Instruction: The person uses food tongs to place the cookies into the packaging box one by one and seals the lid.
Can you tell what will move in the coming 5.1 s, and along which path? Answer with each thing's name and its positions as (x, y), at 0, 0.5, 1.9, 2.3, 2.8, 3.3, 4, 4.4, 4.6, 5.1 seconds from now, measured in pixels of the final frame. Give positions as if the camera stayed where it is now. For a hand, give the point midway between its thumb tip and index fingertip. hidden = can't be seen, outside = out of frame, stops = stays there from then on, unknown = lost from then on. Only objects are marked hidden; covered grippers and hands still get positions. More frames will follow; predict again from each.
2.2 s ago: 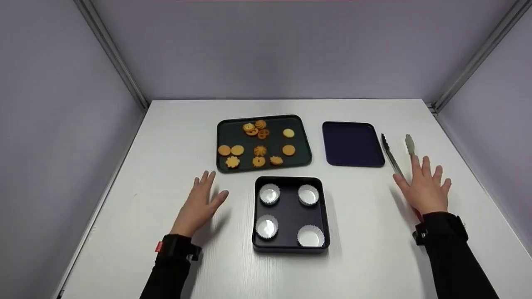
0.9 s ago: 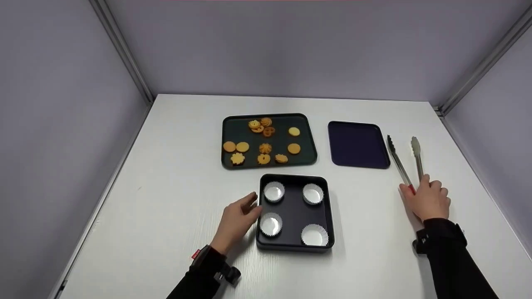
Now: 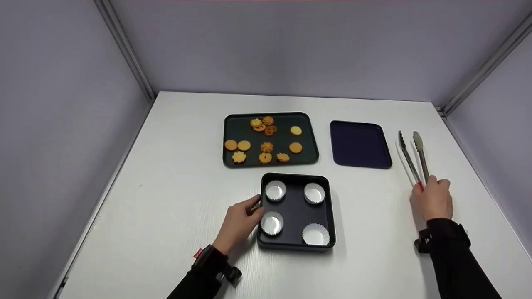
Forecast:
metal food tongs: (417, 168) (406, 151) (334, 157) (334, 161) stops
right hand: (422, 184) (409, 165) (347, 170) (344, 172) (342, 174) (341, 173) (342, 173) (343, 173) stops

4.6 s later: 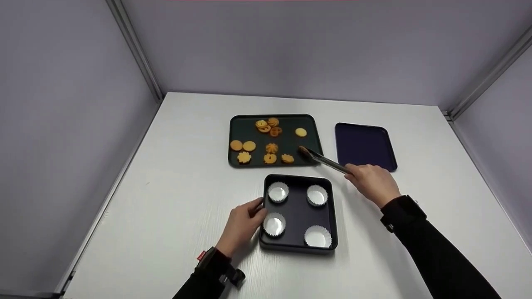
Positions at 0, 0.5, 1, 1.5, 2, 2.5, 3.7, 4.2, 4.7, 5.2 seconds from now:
metal food tongs: (336, 165) (338, 165) (350, 169) (360, 179) (364, 190) (366, 198) stops
round golden cookie: (303, 150) (303, 146) (308, 145) (314, 159) (314, 172) (317, 184) (317, 189) (317, 191) (314, 197) (314, 197)
right hand: (347, 176) (350, 176) (363, 179) (377, 190) (381, 199) (384, 208) (381, 205) (378, 203) stops

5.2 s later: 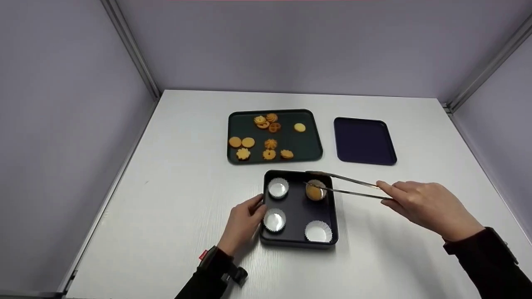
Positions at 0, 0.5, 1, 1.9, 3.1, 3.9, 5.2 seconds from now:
metal food tongs: (365, 189) (364, 178) (359, 170) (334, 158) (328, 156) (330, 156) (343, 152)
ridged swirl cookie: (287, 154) (287, 154) (287, 154) (287, 154) (290, 150) (296, 149) (308, 143)
right hand: (381, 194) (379, 184) (371, 176) (347, 167) (340, 166) (341, 165) (354, 162)

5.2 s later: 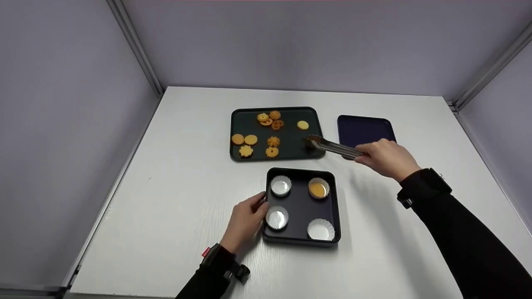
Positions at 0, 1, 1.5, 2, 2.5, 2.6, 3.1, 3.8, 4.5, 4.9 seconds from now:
metal food tongs: (347, 150) (358, 152) (353, 160) (340, 176) (333, 183) (332, 184) (328, 186) (327, 187) (326, 187) (327, 182)
ridged swirl cookie: (311, 140) (316, 141) (305, 146) (288, 168) (282, 179) (281, 181) (280, 185) (281, 187) stops
right hand: (357, 161) (366, 161) (364, 167) (355, 184) (348, 189) (347, 190) (343, 193) (341, 193) (340, 192) (342, 189)

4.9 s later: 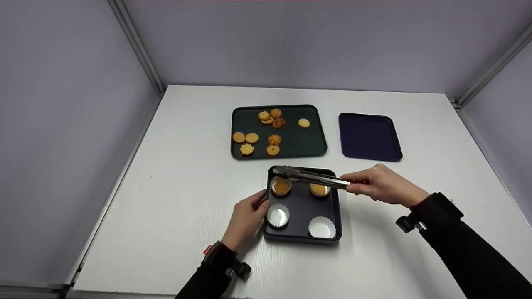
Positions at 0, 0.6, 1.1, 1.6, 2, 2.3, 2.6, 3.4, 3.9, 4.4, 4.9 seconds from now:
metal food tongs: (328, 180) (330, 176) (334, 165) (337, 154) (340, 143) (339, 140) (336, 139) (331, 136) (330, 136) (331, 138) (334, 141)
right hand: (343, 186) (344, 183) (347, 172) (347, 161) (349, 156) (349, 155) (346, 153) (338, 149) (336, 147) (337, 149) (342, 152)

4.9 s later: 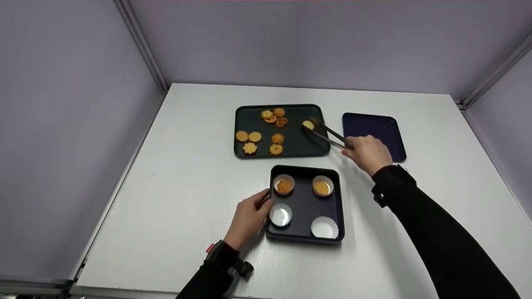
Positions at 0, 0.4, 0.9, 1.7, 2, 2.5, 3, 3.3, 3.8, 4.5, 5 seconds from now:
metal food tongs: (338, 140) (341, 142) (348, 148) (362, 157) (370, 167) (378, 182) (380, 195) (387, 207) (392, 217) (394, 221) (394, 222)
pale yellow round cookie: (308, 125) (307, 124) (307, 127) (313, 135) (314, 145) (317, 161) (315, 183) (320, 197) (323, 213) (324, 219) (326, 222)
right hand: (345, 152) (348, 151) (355, 154) (371, 163) (379, 173) (390, 189) (395, 202) (402, 212) (404, 222) stops

